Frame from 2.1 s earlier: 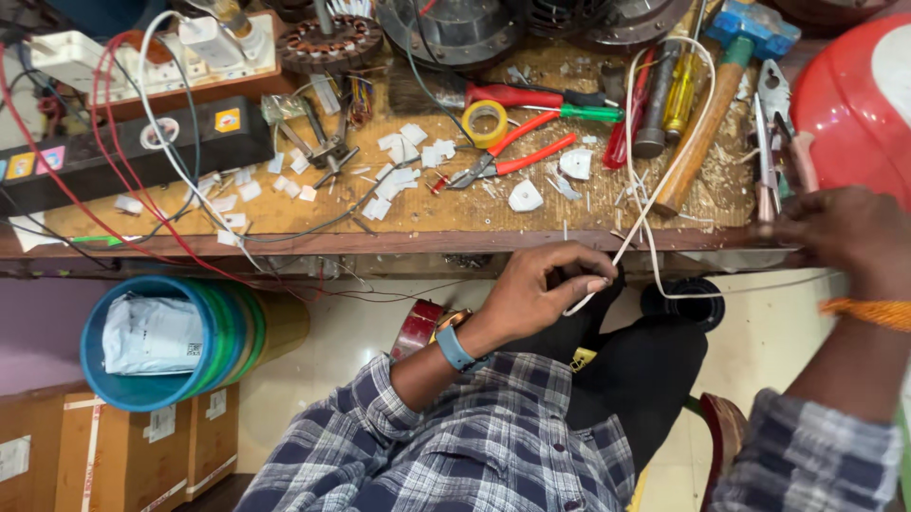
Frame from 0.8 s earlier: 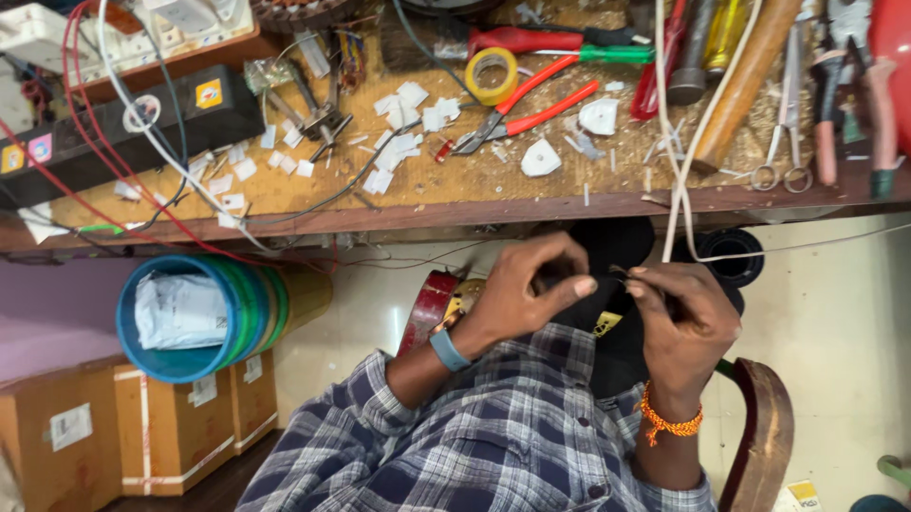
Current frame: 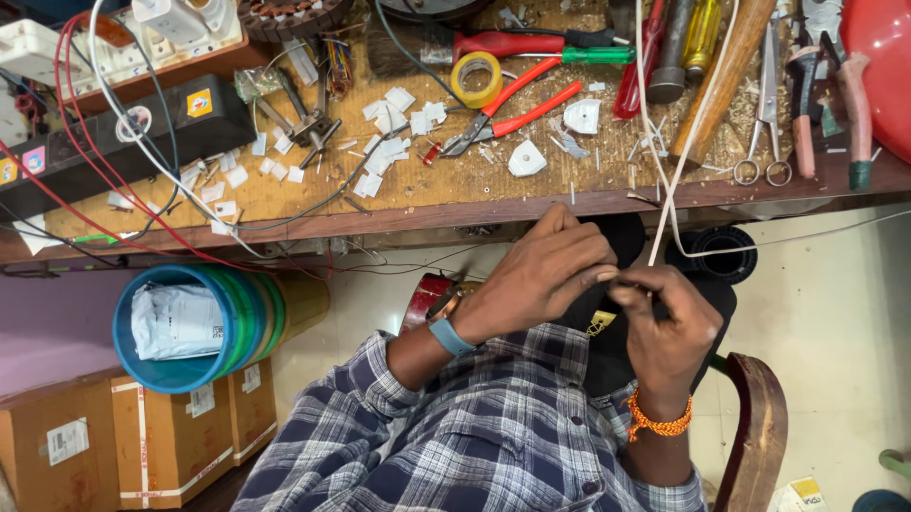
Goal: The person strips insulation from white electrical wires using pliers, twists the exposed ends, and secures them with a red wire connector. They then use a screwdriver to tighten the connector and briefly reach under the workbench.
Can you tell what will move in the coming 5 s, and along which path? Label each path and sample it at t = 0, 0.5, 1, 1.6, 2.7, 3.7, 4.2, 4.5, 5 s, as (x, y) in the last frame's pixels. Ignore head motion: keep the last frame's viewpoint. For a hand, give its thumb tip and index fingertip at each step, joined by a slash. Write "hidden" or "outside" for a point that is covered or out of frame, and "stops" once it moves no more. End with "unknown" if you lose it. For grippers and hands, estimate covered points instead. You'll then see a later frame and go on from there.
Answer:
white electrical wire: (668, 203) (667, 204) (655, 188) (675, 192) (662, 187) (655, 184) (664, 189) (662, 187) (658, 180)
left hand: (615, 282)/(603, 267) (600, 269)/(580, 261) (585, 246)/(582, 229) (592, 238)/(561, 238) (567, 222)/(560, 210) (552, 212)/(557, 220) (563, 230)/(541, 233) (550, 219)/(545, 224) (567, 234)/(548, 215)
right hand: (610, 275)/(628, 273) (609, 278)/(619, 275) (592, 247)/(604, 228) (586, 221)/(592, 205) (606, 177)/(604, 178) (547, 220)/(558, 207) (557, 227)/(565, 220) (554, 233)/(567, 220) (577, 218)/(591, 221)

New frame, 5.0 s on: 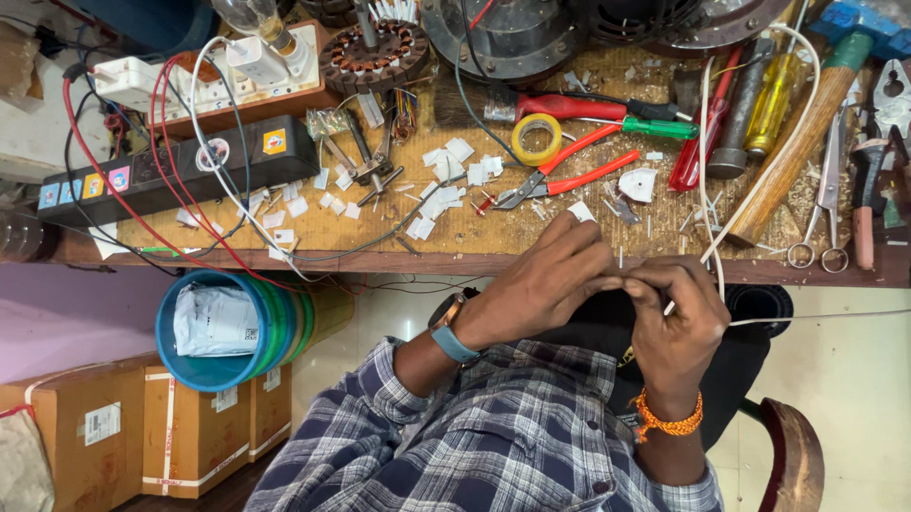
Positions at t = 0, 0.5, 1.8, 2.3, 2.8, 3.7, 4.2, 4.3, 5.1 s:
white electrical wire: (712, 247) (714, 245) (727, 245) (727, 245) (724, 252) (733, 247) (737, 244) stops
left hand: (614, 289)/(597, 270) (613, 294)/(616, 274) (640, 276)/(648, 259) (636, 280)/(652, 251) (632, 274)/(633, 265) (637, 298)/(663, 282) (644, 289)/(665, 263) (646, 288)/(664, 258) (633, 270)/(645, 253)
right hand: (624, 272)/(638, 275) (625, 286)/(641, 275) (655, 278)/(705, 244) (657, 276)/(699, 234) (643, 279)/(672, 240) (681, 282)/(685, 283) (662, 277)/(668, 273) (663, 275)/(665, 266) (649, 274)/(701, 221)

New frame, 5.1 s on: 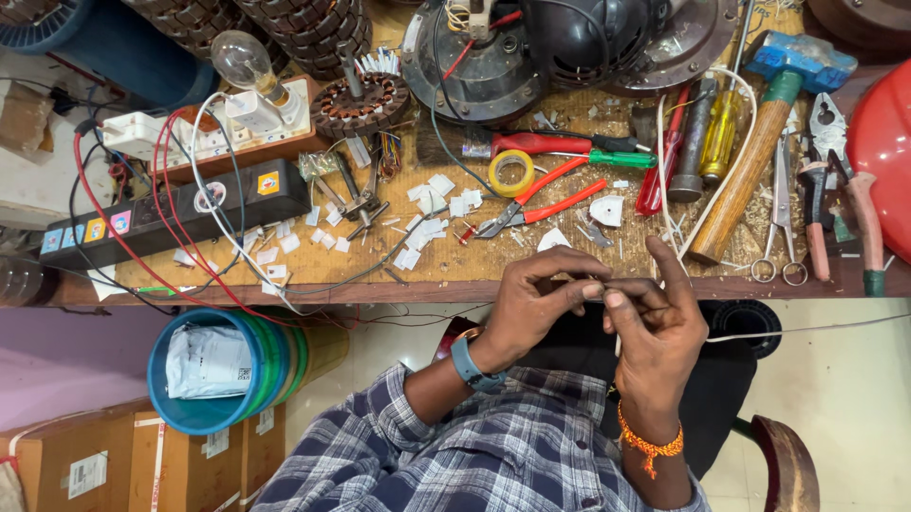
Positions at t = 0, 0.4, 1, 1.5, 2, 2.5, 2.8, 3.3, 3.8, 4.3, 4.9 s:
white electrical wire: (680, 253) (674, 255) (671, 252) (669, 253) (669, 256) (666, 253) (661, 244) (660, 229) (659, 238) (662, 232) (666, 243)
left hand: (595, 287)/(604, 271) (588, 281)/(591, 278) (586, 268)/(602, 263) (582, 294)/(597, 270) (583, 293)/(589, 284) (581, 277)/(583, 270) (561, 294)/(573, 290) (580, 291)/(573, 305) (587, 291)/(568, 291) (587, 298)/(580, 286) (592, 316)/(554, 304)
right hand: (611, 290)/(652, 241) (595, 293)/(623, 252) (609, 284)/(618, 279) (609, 289)/(613, 285) (596, 291)/(602, 284) (571, 297)/(576, 293) (606, 309)/(604, 304) (583, 305)/(600, 296) (601, 293)/(598, 296) (600, 292)/(605, 295) (595, 294)/(608, 295)

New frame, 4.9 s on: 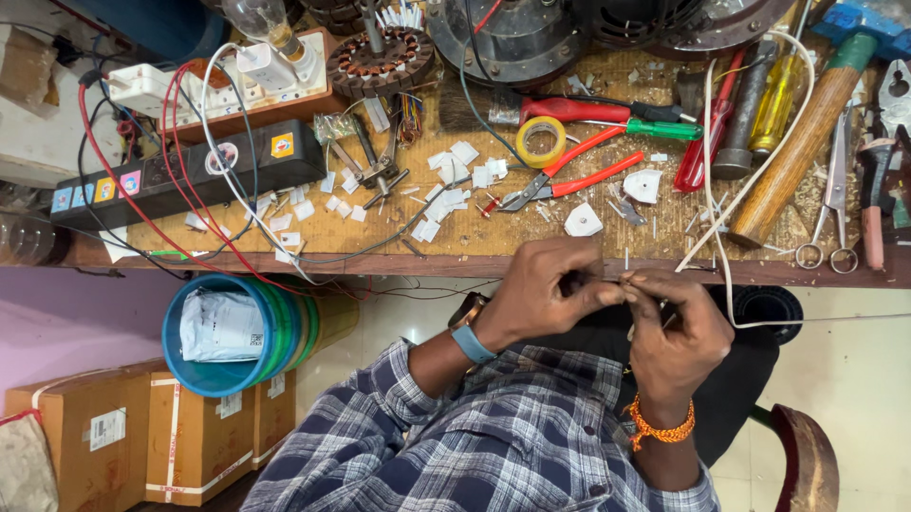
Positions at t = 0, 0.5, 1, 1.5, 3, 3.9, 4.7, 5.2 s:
white electrical wire: (715, 225) (716, 221) (712, 220) (711, 228) (731, 233) stops
left hand: (625, 300)/(582, 284) (618, 278)/(613, 268) (588, 268)/(560, 259) (612, 279)/(593, 272) (675, 306)/(694, 256) (662, 267)/(666, 244) (652, 266)/(658, 249) (644, 266)/(643, 263)
right hand: (628, 276)/(642, 278) (634, 278)/(644, 278) (630, 277)/(634, 278) (611, 283)/(632, 276) (698, 278)/(695, 276) (678, 273)/(673, 258) (661, 271)/(728, 245) (649, 272)/(659, 264)

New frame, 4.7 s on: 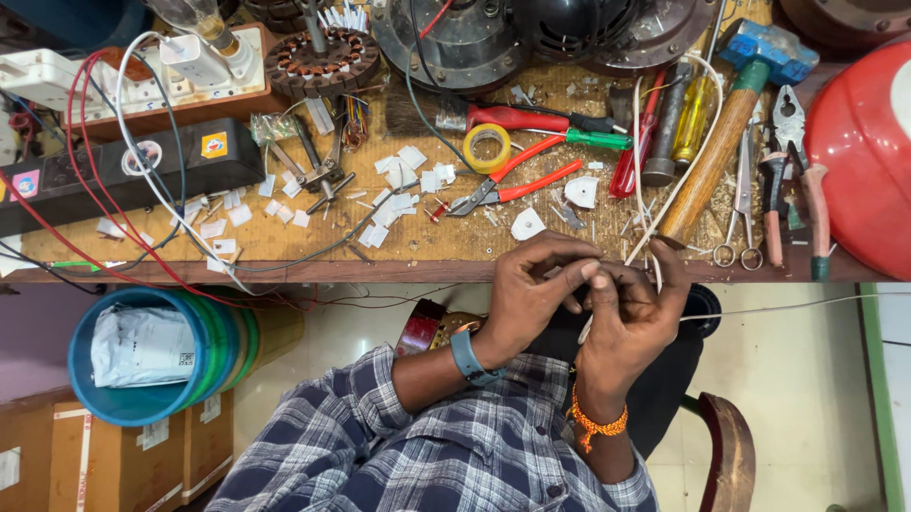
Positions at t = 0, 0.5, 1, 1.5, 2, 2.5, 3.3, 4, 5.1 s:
left hand: (590, 266)/(594, 250) (582, 267)/(581, 263) (569, 281)/(576, 248) (571, 275)/(571, 263) (578, 288)/(589, 271) (571, 280)/(577, 267) (569, 284)/(596, 264) (577, 283)/(584, 266) (566, 274)/(578, 271)
right hand: (598, 270)/(654, 244) (587, 272)/(596, 264) (602, 278)/(599, 273) (580, 281)/(588, 275) (593, 286)/(590, 278) (583, 282)/(587, 274) (594, 282)/(595, 276) (592, 278)/(632, 279) (576, 276)/(665, 226)

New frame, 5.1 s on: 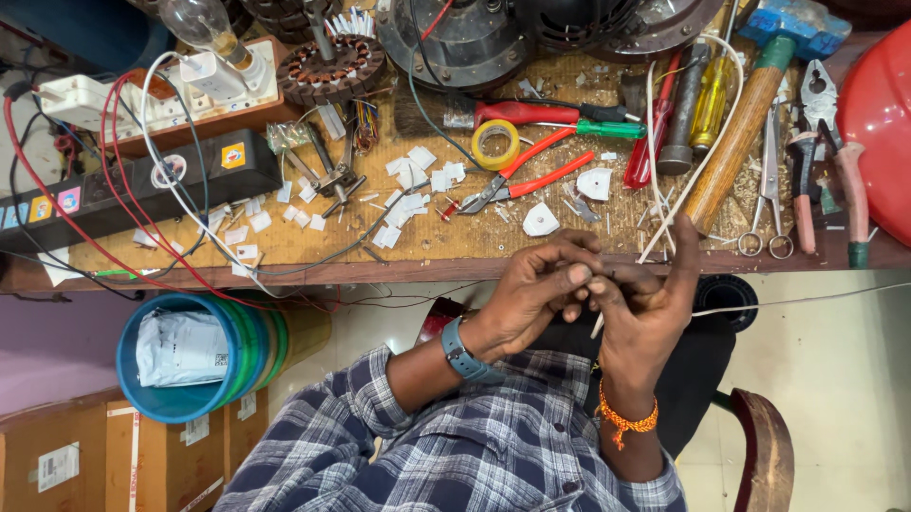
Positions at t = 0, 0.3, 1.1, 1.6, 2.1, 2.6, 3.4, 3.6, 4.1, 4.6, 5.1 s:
white electrical wire: (665, 223) (665, 222) (667, 223) (667, 225) (663, 225) (661, 223) (660, 216) (660, 215) (669, 206) (656, 194) (662, 207)
left hand: (578, 271)/(590, 268) (575, 265)/(582, 264) (583, 279)/(582, 273) (570, 290)/(597, 268) (588, 284)/(592, 254) (587, 275)/(596, 258) (570, 263)/(571, 258) (559, 270)/(585, 230) (576, 270)/(579, 262) (559, 271)/(558, 212) (561, 268)/(563, 249)
right hand: (589, 273)/(681, 220) (588, 277)/(666, 223) (588, 280)/(601, 269) (603, 280)/(602, 275) (598, 280)/(606, 267) (593, 276)/(641, 266) (582, 273)/(658, 222) (589, 271)/(665, 218) (587, 273)/(652, 209) (586, 261)/(656, 205) (576, 265)/(644, 203)

